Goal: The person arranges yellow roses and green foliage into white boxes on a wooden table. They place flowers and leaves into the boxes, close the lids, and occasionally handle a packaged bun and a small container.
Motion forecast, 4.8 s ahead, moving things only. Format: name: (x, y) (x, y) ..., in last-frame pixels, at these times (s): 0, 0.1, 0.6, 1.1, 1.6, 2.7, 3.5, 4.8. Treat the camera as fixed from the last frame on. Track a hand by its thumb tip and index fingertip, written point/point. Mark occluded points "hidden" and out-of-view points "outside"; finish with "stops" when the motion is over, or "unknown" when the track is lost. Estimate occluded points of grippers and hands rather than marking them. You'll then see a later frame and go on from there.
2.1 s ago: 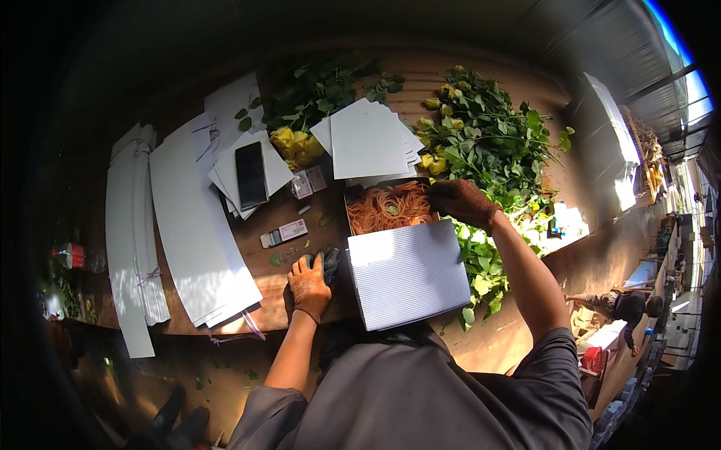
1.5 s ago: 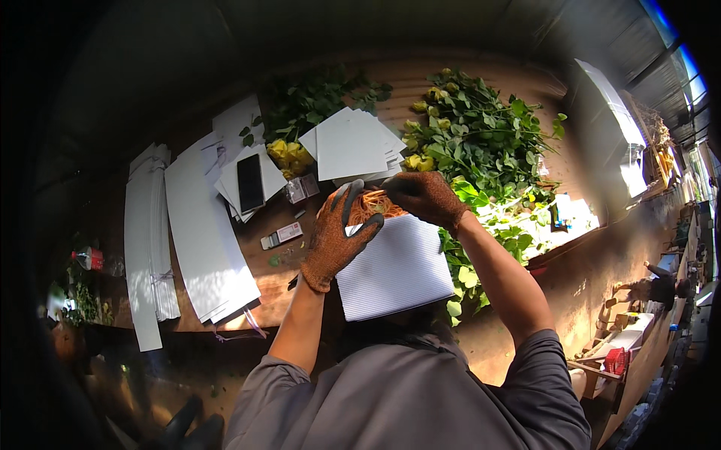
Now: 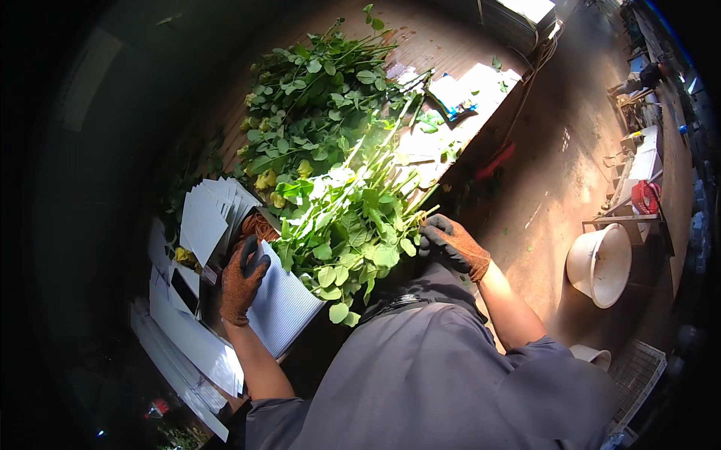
rose bouquet in white corrugated wrap: (304, 276) (298, 282) (323, 265) (326, 247) (326, 252) (318, 228) (295, 250) (290, 249)
long rose stem: (389, 135) (389, 135) (389, 135) (389, 135) hidden (360, 116) stops
left hand: (265, 263)/(257, 240) (255, 262)/(249, 246) (336, 229)/(302, 171) (365, 182)/(351, 168) (380, 200)/(381, 182) (366, 129)/(354, 112) (382, 214)/(341, 157) (371, 230)/(346, 167)
right hand: (426, 228)/(423, 232) (453, 214)/(450, 216) (413, 257)/(405, 249) (393, 238)/(389, 213) (397, 211)/(389, 205) (374, 216)/(361, 212) (376, 210)/(363, 198) (370, 202)/(356, 199)

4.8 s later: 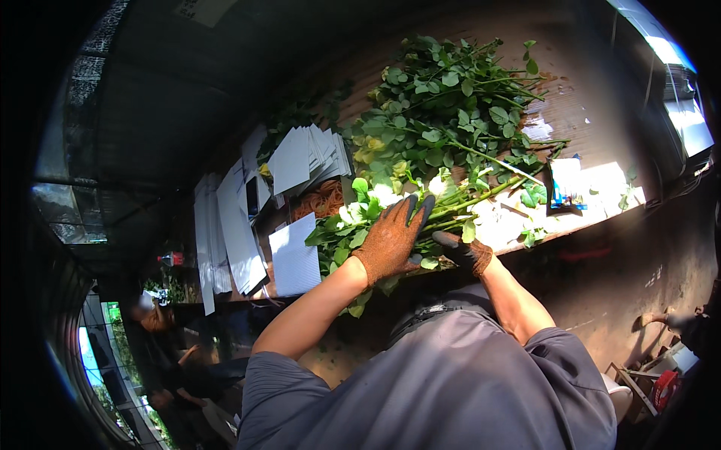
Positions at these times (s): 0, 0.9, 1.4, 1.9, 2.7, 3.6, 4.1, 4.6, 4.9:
rose bouquet in white corrugated wrap: (332, 242) (335, 244) (335, 245) (317, 237) (333, 244) (335, 240) (336, 246) stops
left hand: (414, 260)/(424, 199) (421, 245)/(422, 196) (426, 232)/(426, 196) (400, 232)/(403, 182) (410, 221)/(412, 199) (417, 220)/(411, 199) (424, 223)/(420, 200) (419, 220)/(424, 194) (433, 238)/(429, 188)
right hand: (430, 237)/(425, 224) (438, 249)/(431, 229) (402, 317)/(406, 298) (437, 203)/(421, 195) (370, 335)/(355, 323) (438, 245)/(436, 233) (428, 263)/(429, 250) (439, 303)/(435, 274) (432, 246)/(428, 218)

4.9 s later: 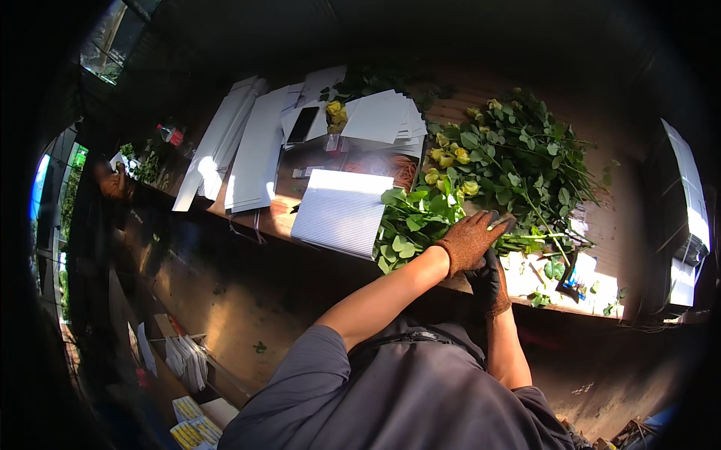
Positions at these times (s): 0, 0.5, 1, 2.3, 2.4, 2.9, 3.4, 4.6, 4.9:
rose bouquet in white corrugated wrap: (383, 220) (397, 224) (479, 235) (494, 240) (504, 246) (489, 268) (488, 269) (492, 263) (490, 260)
black stapler: hidden (302, 199) (302, 199) (353, 177) (425, 188) (536, 258) (524, 237) (509, 325) (497, 323)
left hand: (482, 261)/(506, 220) (312, 217)/(309, 210) (348, 221)/(345, 185) (364, 210)/(364, 174) (430, 232)/(428, 187) (494, 236)/(484, 231) (489, 237)/(485, 231) (476, 294)/(489, 288) (477, 289)/(485, 286)
right hand: (467, 266)/(477, 241) (480, 252)/(491, 237) (582, 272)/(577, 253) (420, 241)/(440, 188) (417, 235)/(441, 178) (554, 269)/(548, 252) (545, 238)/(529, 224) (497, 342)/(498, 345) (490, 343)/(489, 344)

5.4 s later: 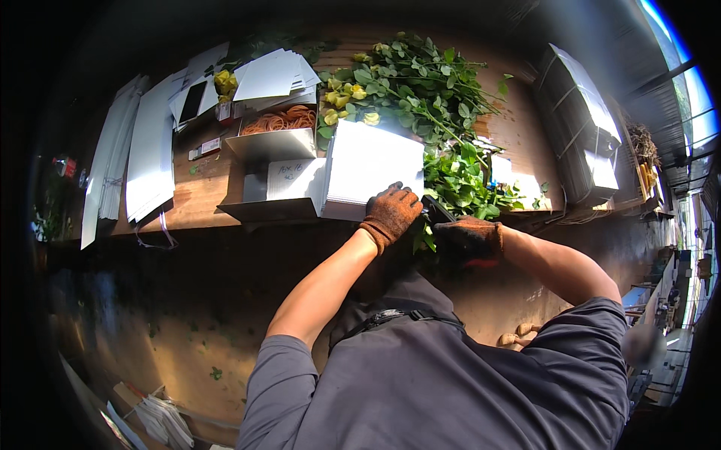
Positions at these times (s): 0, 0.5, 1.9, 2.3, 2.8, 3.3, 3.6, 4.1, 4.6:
rose bouquet in white corrugated wrap: (411, 171) (414, 173) (277, 279) (197, 389) (173, 410) (160, 439) outside hidden hidden
black stapler: (439, 214) (453, 230) (541, 189) (190, 230) (213, 196) hidden hidden hidden hidden
left hand: (411, 209)/(414, 207) (416, 222)/(427, 206) (218, 278)/(216, 238) (187, 404)/(178, 382) (170, 420)/(162, 403) outside/(163, 436) outside unknown
right hand: (446, 259)/(436, 242) (451, 245)/(447, 256) (507, 222)/(484, 205) (218, 217)/(214, 217) (225, 197)/(234, 175) (158, 355)/(162, 363) (177, 432)/(182, 433) unknown

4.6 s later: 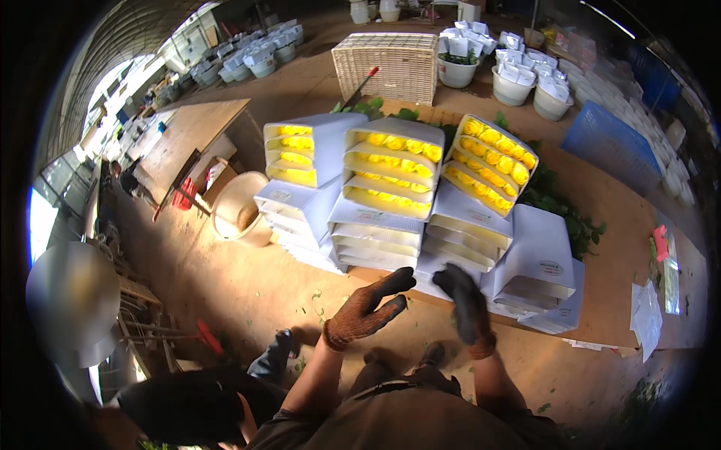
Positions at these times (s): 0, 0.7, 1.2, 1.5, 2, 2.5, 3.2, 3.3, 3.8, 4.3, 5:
blue and yellow snack packet: hidden hidden (149, 401) (149, 401) (149, 401) (153, 400) outside outside outside outside outside
orange and black work glove: hidden hidden (234, 385) (204, 437) outside (182, 448) stops
left hand: (401, 304)/(407, 272) (252, 299)/(257, 310) (196, 397)/(205, 402) (188, 445)/(191, 445) outside outside outside outside outside outside outside
right hand: (454, 290)/(446, 269) (243, 316)/(241, 316) (216, 364)/(217, 369) (174, 353)/(181, 360) (158, 399)/(155, 394) (160, 400)/(150, 391) outside outside outside outside outside

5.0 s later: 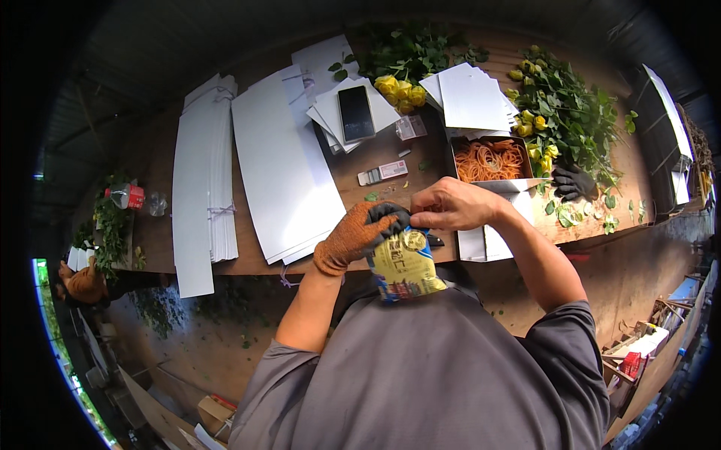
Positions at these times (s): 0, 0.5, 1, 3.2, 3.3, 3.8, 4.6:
blue and yellow snack packet: (403, 264) (348, 218) (316, 212) (352, 245) (347, 246) (349, 264) (322, 284)
clear plastic tray: hidden hidden (332, 196) (361, 191) (356, 192) (370, 217) (365, 246)
golden brown bun: hidden hidden hidden (374, 201) (377, 197) (377, 222) (378, 296)
left hand: (402, 220)/(407, 221) (310, 182)/(326, 186) (285, 183)/(297, 181) (344, 225)/(329, 186) (338, 224)/(325, 186) (341, 239)/(335, 190) (324, 289)/(319, 203)
right hand: (414, 223)/(426, 221) (405, 212)/(411, 202) (397, 258)/(402, 241) (379, 229)/(394, 183) (384, 231)/(405, 174) (462, 423)/(457, 436) (390, 309)/(426, 259)

